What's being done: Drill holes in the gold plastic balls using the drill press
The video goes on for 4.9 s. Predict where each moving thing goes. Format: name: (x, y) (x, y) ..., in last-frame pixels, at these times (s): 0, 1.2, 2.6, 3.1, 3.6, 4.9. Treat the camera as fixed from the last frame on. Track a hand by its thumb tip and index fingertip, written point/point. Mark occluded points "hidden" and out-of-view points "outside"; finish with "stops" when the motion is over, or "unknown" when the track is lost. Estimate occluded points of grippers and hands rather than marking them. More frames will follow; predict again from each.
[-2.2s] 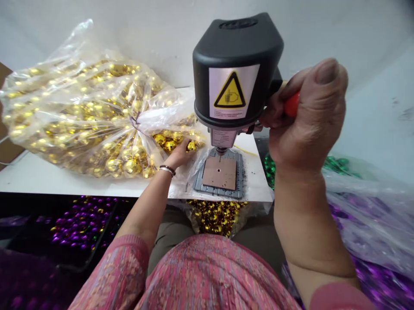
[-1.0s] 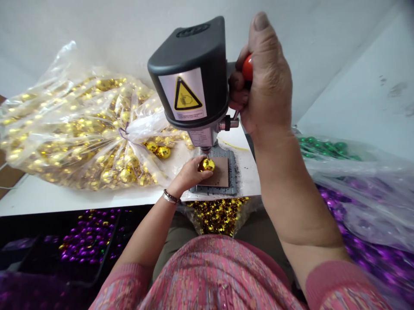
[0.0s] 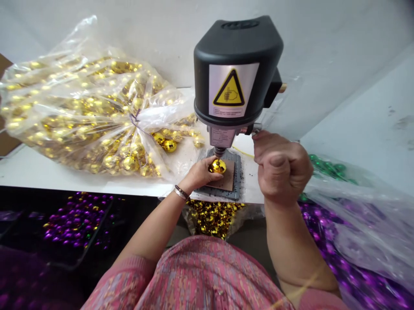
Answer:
gold plastic ball: (170, 146) (170, 146) (181, 152) (190, 166) (210, 163) (219, 167)
drill press lever with red knob: (277, 164) (269, 166) (289, 116) (291, 93) (292, 74) (281, 165)
left hand: (221, 176)/(221, 161) (222, 177)/(221, 162) (184, 157)/(183, 148) (190, 166)/(193, 161) (216, 165)/(208, 157) (222, 175)/(220, 160)
right hand: (272, 158)/(257, 163) (290, 154)/(262, 164) (335, 67)/(284, 107) unknown

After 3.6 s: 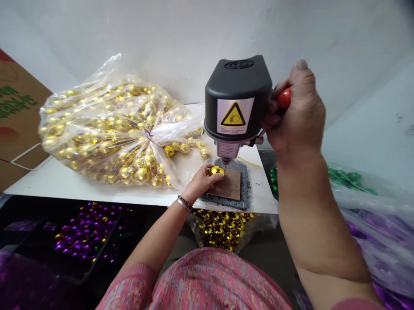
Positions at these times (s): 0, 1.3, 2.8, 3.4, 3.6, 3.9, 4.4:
gold plastic ball: (217, 173) (226, 176) (213, 190) hidden hidden hidden hidden
drill press lever with red knob: (285, 99) (282, 173) (283, 134) (280, 145) stops
left hand: (223, 175)/(215, 167) (230, 185)/(227, 170) (219, 198)/(215, 179) (216, 224)/(213, 200) (202, 183)/(204, 175) (208, 155)/(204, 154) (197, 163)/(199, 158)
right hand: (339, 40)/(274, 92) (266, 172)/(260, 176) (318, 94)/(278, 127) (306, 111)/(281, 135) (303, 114)/(279, 135) (296, 120)/(276, 135) (301, 123)/(280, 137)

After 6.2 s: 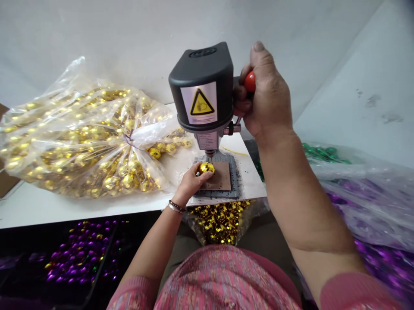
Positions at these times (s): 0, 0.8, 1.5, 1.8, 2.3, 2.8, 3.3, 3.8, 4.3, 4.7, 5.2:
gold plastic ball: (206, 170) (214, 170) (214, 172) (214, 171) (214, 172) (208, 200) hidden hidden hidden hidden hidden
large clear bag of gold balls: (91, 139) (91, 139) (91, 139) (91, 139) (91, 139) (91, 139) (91, 139) (101, 147) (96, 147) (92, 146) (85, 146)
drill press lever with red knob: (250, 82) (260, 135) (255, 162) (251, 165) (250, 158) (253, 118) (247, 127) (249, 130) (251, 134) (248, 139) (250, 139)
left hand: (212, 171)/(208, 165) (218, 178)/(212, 162) (218, 178)/(213, 163) (218, 179)/(213, 164) (218, 179)/(214, 165) (213, 210)/(211, 190) (166, 176)/(162, 167) (103, 173)/(100, 173) (125, 166)/(120, 162) (160, 180)/(141, 167) (157, 182)/(155, 171)
right hand: (271, 4)/(246, 77) (246, 114)/(247, 131) (247, 162)/(240, 165) (253, 165)/(241, 167) (262, 145)/(244, 155) (264, 73)/(249, 115) (258, 91)/(246, 118) unknown

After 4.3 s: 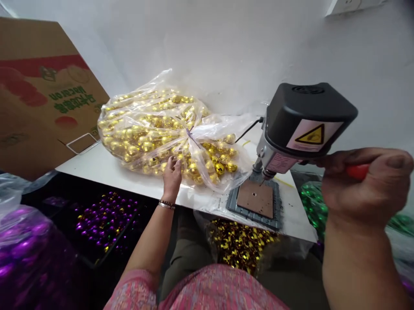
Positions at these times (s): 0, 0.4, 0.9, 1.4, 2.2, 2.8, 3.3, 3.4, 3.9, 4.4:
gold plastic ball: hidden (214, 179) (214, 179) (217, 181) (258, 188) (264, 189) stops
drill press lever with red knob: (358, 171) (355, 176) (357, 177) (356, 177) (361, 121) (371, 123) (371, 137) (368, 159) (353, 194) (342, 202)
left hand: (180, 158)/(174, 153) (199, 180)/(187, 163) (203, 181)/(204, 171) (219, 186)/(213, 176) (249, 187)/(243, 176) (259, 192)/(250, 178) (262, 198)/(257, 179) (262, 199)/(257, 180) stops
right hand: (407, 159)/(354, 165) (402, 164)/(354, 166) (399, 166)/(354, 167) (397, 165)/(353, 166) outside/(355, 115) outside/(357, 118) (405, 104)/(359, 133) (381, 136)/(354, 154) (338, 185)/(332, 191) (344, 200)/(321, 199)

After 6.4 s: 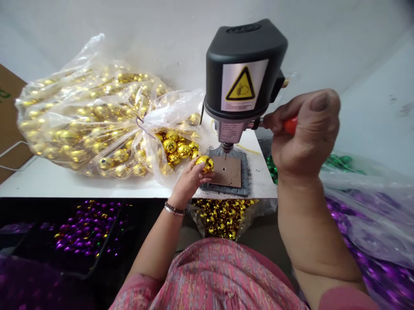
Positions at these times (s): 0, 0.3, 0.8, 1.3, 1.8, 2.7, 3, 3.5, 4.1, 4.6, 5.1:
gold plastic ball: (204, 164) (218, 161) (228, 163) (227, 164) (226, 164) (225, 166) (221, 176) (219, 221) hidden hidden hidden
gold plastic ball: hidden hidden hidden (196, 157) (196, 157) (196, 157) (196, 157) (196, 157) (195, 156) (194, 166) (209, 165)
drill press lever with red knob: (292, 126) (295, 120) (306, 83) (295, 140) (285, 156) (289, 135) (298, 97) (296, 106) (295, 111) (298, 85) (296, 66)
left hand: (204, 162)/(205, 159) (220, 160)/(215, 158) (228, 170)/(222, 154) (229, 172)/(223, 155) (229, 172)/(224, 156) (229, 173)/(224, 157) (224, 185)/(221, 167) (212, 189)/(211, 179) (201, 154)/(198, 156) (188, 158)/(192, 153) unknown
right hand: (322, 95)/(289, 118) (322, 85)/(290, 113) (354, 4)/(298, 79) (280, 131)/(274, 141) (278, 152)/(266, 154) (318, 113)/(277, 134) (389, 10)/(293, 95) (375, 40)/(293, 99) (334, 74)/(290, 105) (345, 14)/(291, 80) outside/(289, 64)

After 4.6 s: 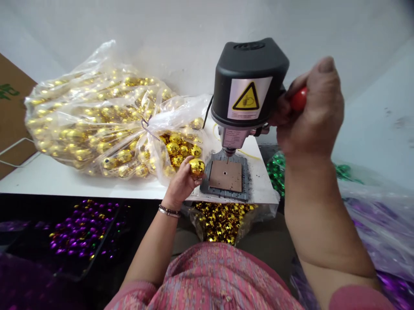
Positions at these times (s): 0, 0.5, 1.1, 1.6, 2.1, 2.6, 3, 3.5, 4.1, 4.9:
gold plastic ball: (197, 169) (211, 168) (224, 168) (227, 169) (227, 169) (227, 169) (226, 171) (223, 179) hidden hidden
drill press lever with red knob: (299, 99) (297, 81) (300, 81) (298, 121) (289, 155) (280, 166) (275, 173) (296, 121) (293, 131) (290, 134)
right hand: (340, 45)/(293, 94) (342, 19)/(290, 79) (352, 12)/(292, 79) (318, 90)/(292, 114) (283, 152)/(271, 158) (278, 163)/(268, 166) (272, 165)/(265, 170) (332, 80)/(293, 115) (321, 94)/(296, 121) (318, 109)/(293, 123)

